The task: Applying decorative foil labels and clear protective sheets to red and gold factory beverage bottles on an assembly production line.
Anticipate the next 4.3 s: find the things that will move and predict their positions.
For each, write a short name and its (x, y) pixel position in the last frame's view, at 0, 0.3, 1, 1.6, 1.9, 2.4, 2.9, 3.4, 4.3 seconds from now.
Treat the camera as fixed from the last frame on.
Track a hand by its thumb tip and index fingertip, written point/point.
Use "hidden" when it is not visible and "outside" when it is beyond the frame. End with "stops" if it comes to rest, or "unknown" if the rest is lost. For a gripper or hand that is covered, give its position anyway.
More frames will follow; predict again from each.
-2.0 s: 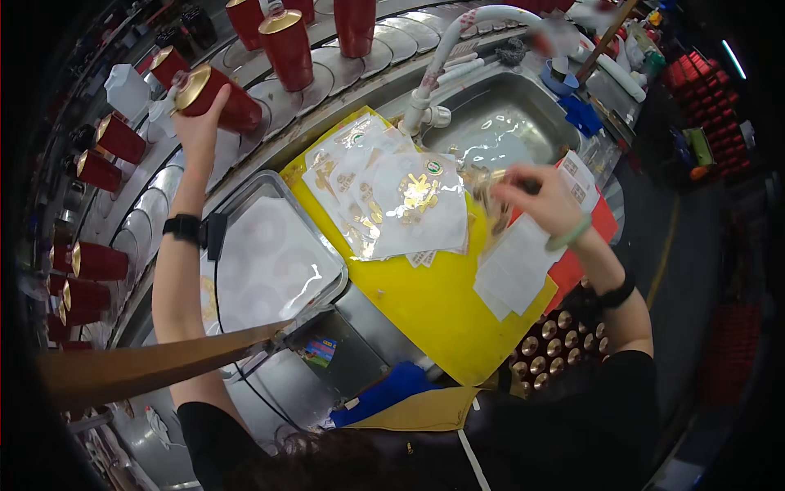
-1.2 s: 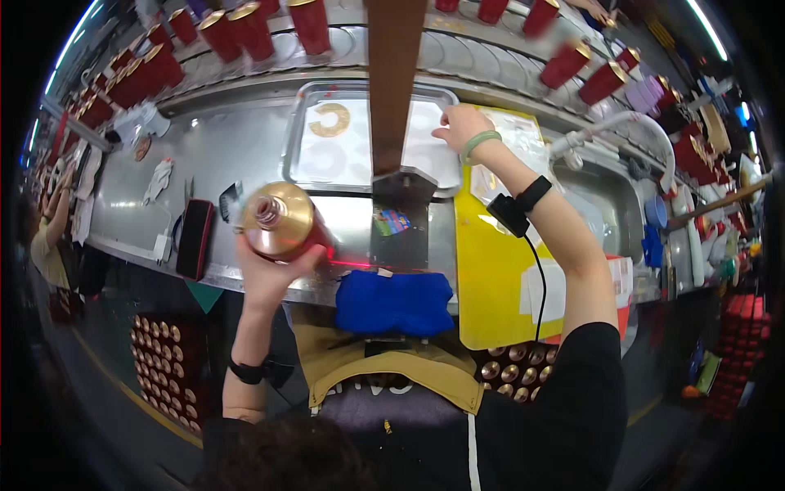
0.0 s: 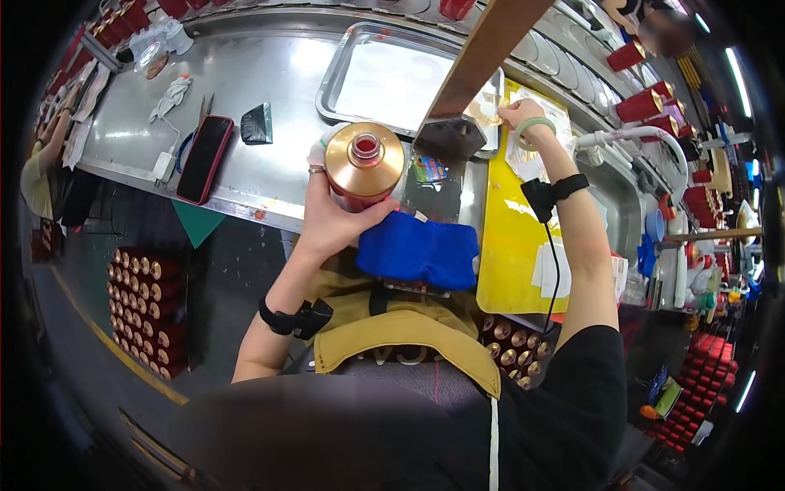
red bottle with gold shoulder: (364, 167) (346, 159) (347, 132) (331, 147) (363, 152) (368, 153) (372, 160) stops
C-shaped gold foil label: (486, 106) (492, 109) (483, 172) (468, 166) (467, 157) (449, 141) (403, 147) (367, 151) (376, 148)
dark green scraper: hidden hidden (498, 212) (485, 211) (484, 208) (472, 201) (451, 208) (436, 183) (438, 167)
left hand: (395, 204)/(354, 144) (367, 191)/(351, 134) (291, 107)/(326, 100) (280, 111)/(306, 107) (397, 191)/(369, 126) (399, 189)/(366, 121) (379, 207)/(355, 134) (342, 166)/(312, 115) (349, 158)/(321, 110)
right hand: (495, 113)/(506, 123) (494, 102)/(492, 108) (494, 169)/(484, 155) (482, 163)/(470, 149) (479, 160)/(469, 143) (462, 151)/(456, 127) (423, 161)/(404, 139) (386, 162)/(404, 132) (400, 150)/(410, 113)

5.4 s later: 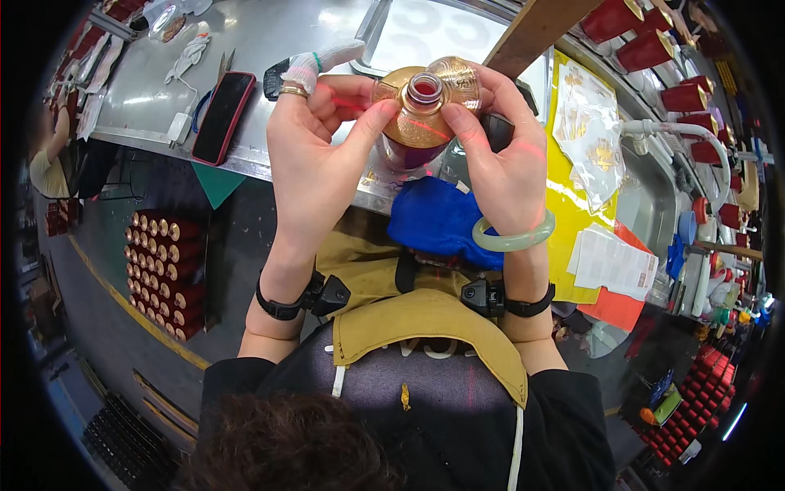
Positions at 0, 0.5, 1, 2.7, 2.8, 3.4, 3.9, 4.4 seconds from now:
C-shaped gold foil label: (427, 112) (426, 111) (426, 112) (427, 111) (426, 112) (438, 108) (442, 100) (445, 101)
left hand: (387, 111)/(356, 56) (388, 112)/(357, 55) (387, 111)/(355, 54) (392, 112)/(362, 51) (394, 113)/(363, 51) (391, 100)/(369, 63) (390, 90)/(407, 64) (392, 113)/(373, 69)
right hand: (448, 110)/(460, 72) (448, 115)/(461, 75) (449, 116)/(463, 75) (446, 116)/(463, 76) (442, 118)/(463, 75) (417, 137)/(443, 77) (419, 132)/(452, 67) (420, 132)/(452, 68)

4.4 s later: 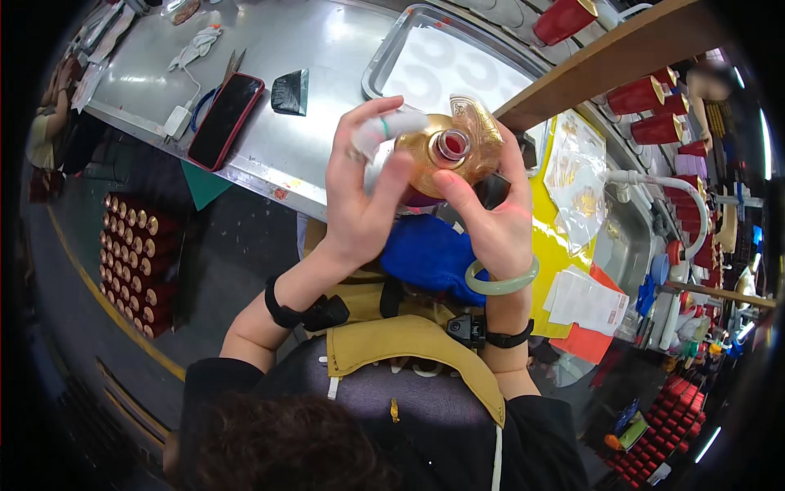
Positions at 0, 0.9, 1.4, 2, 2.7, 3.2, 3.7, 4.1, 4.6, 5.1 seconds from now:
red bottle with gold shoulder: (437, 161) (441, 151) (437, 157) (443, 156) (443, 159) (445, 162) (444, 162) (450, 156) stops
C-shaped gold foil label: (464, 150) (468, 147) (473, 151) (474, 152) (470, 159) (473, 164) (463, 166) (464, 163) (465, 163) (470, 158)
dark green scraper: (492, 191) (511, 191) (519, 185) (517, 191) (516, 196) (522, 201) (518, 199) (521, 205) stops
left hand: (415, 156)/(399, 106) (447, 161)/(426, 116) (455, 205)/(435, 122) (463, 185)/(445, 140) (462, 194)/(429, 128) (470, 196)/(425, 123) (464, 191)/(426, 128) (456, 188)/(430, 119) (454, 178)/(439, 115) (472, 194)/(447, 127)
right hand: (435, 176)/(471, 115) (475, 158)/(495, 129) (472, 161)/(489, 134) (478, 160)/(489, 135) (473, 163)/(490, 140) (490, 165)/(499, 141) (469, 172)/(492, 134) (473, 177)/(497, 141) (480, 170)/(495, 142) (482, 169)/(503, 145)

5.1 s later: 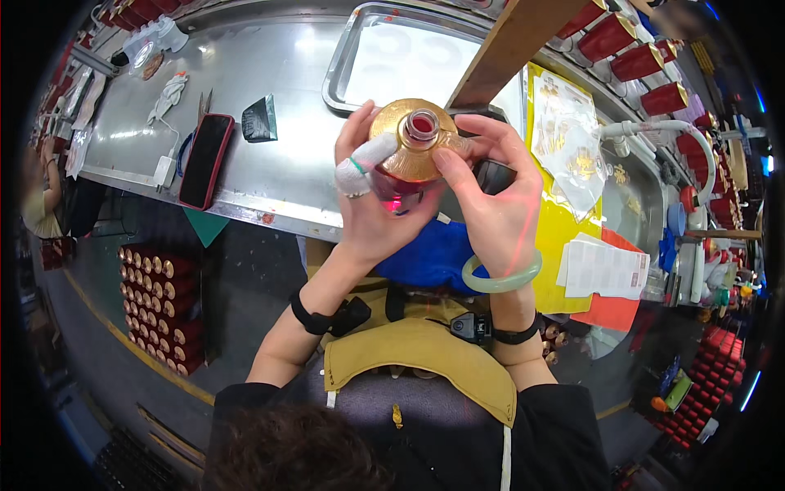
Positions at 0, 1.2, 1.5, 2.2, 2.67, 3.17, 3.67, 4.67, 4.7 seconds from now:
C-shaped gold foil label: (424, 147) (397, 160) (400, 161) (400, 159) (403, 158) (401, 161) (405, 148) (424, 142) (424, 140)
dark green scraper: (493, 177) (472, 180) (468, 185) (473, 171) (476, 171) (479, 175) (476, 177) (422, 214) (422, 214)
left hand: (443, 182)/(391, 122) (414, 191)/(372, 128) (380, 160)/(373, 114) (397, 166)/(373, 113) (406, 164)/(375, 110) (427, 193)/(369, 125) (430, 188)/(425, 148) (447, 165)/(385, 130) (446, 168)/(385, 131)
right hand: (438, 155)/(458, 124) (411, 169)/(429, 130) (422, 153)/(432, 136) (413, 160)/(432, 136) (415, 160)/(432, 137) (442, 125)/(432, 123) (448, 128)/(427, 120) (464, 202)/(427, 190) (464, 200)/(420, 189)

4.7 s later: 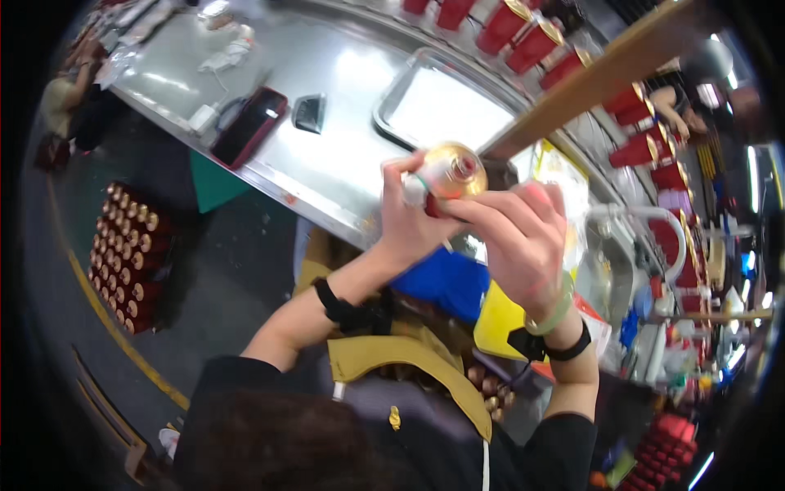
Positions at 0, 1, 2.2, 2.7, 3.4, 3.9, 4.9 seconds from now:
red bottle with gold shoulder: (451, 176) (466, 197) (448, 195) (447, 196) (451, 202) (453, 197) (448, 200)
C-shaped gold foil label: (456, 179) (473, 199) (458, 196) (457, 196) (463, 201) (462, 196) (456, 201)
left hand: (464, 208)/(431, 161) (478, 219)/(449, 166) (466, 217)/(433, 157) (460, 230)/(444, 161) (463, 234)/(448, 165) (466, 222)/(442, 167) (456, 231)/(437, 172)
right hand: (484, 225)/(461, 204) (484, 241)/(474, 238) (445, 259)/(429, 257) (455, 251)/(437, 251) (452, 274)/(428, 277) (454, 266)/(438, 263) (469, 260)/(445, 253)

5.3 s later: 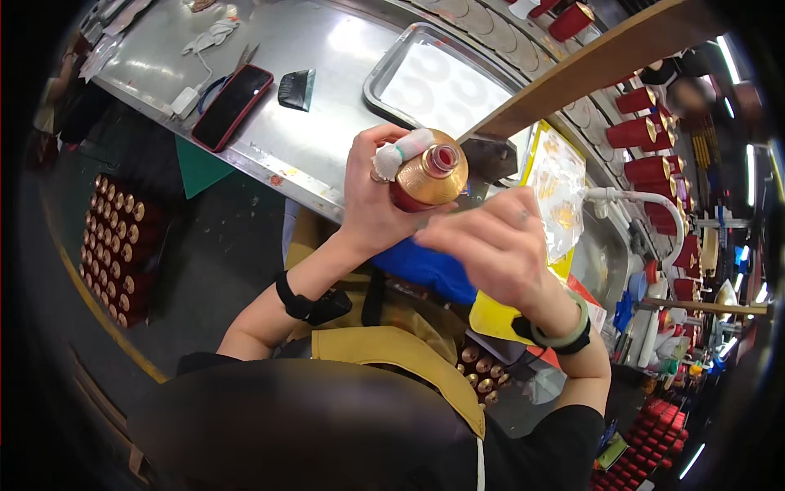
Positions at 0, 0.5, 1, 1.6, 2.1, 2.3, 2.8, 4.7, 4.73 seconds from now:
dark green scraper: hidden (452, 193) (442, 209) (463, 180) (428, 225) (424, 245) (472, 171) (457, 122) (462, 122)
left hand: (445, 201)/(422, 139) (449, 208)/(425, 134) (449, 200)/(422, 138) (437, 215)/(418, 138) (441, 209)/(418, 127) (436, 210)/(426, 128) (425, 213)/(427, 128) (441, 224)/(433, 152) (439, 222)/(430, 152)
right hand: (458, 249)/(433, 234) (471, 214)/(457, 199) (478, 230)/(461, 212) (480, 213)/(467, 191) (464, 242)/(446, 227) (460, 261)/(448, 245) (483, 209)/(472, 201) (461, 117)/(455, 97) (470, 118)/(466, 99)

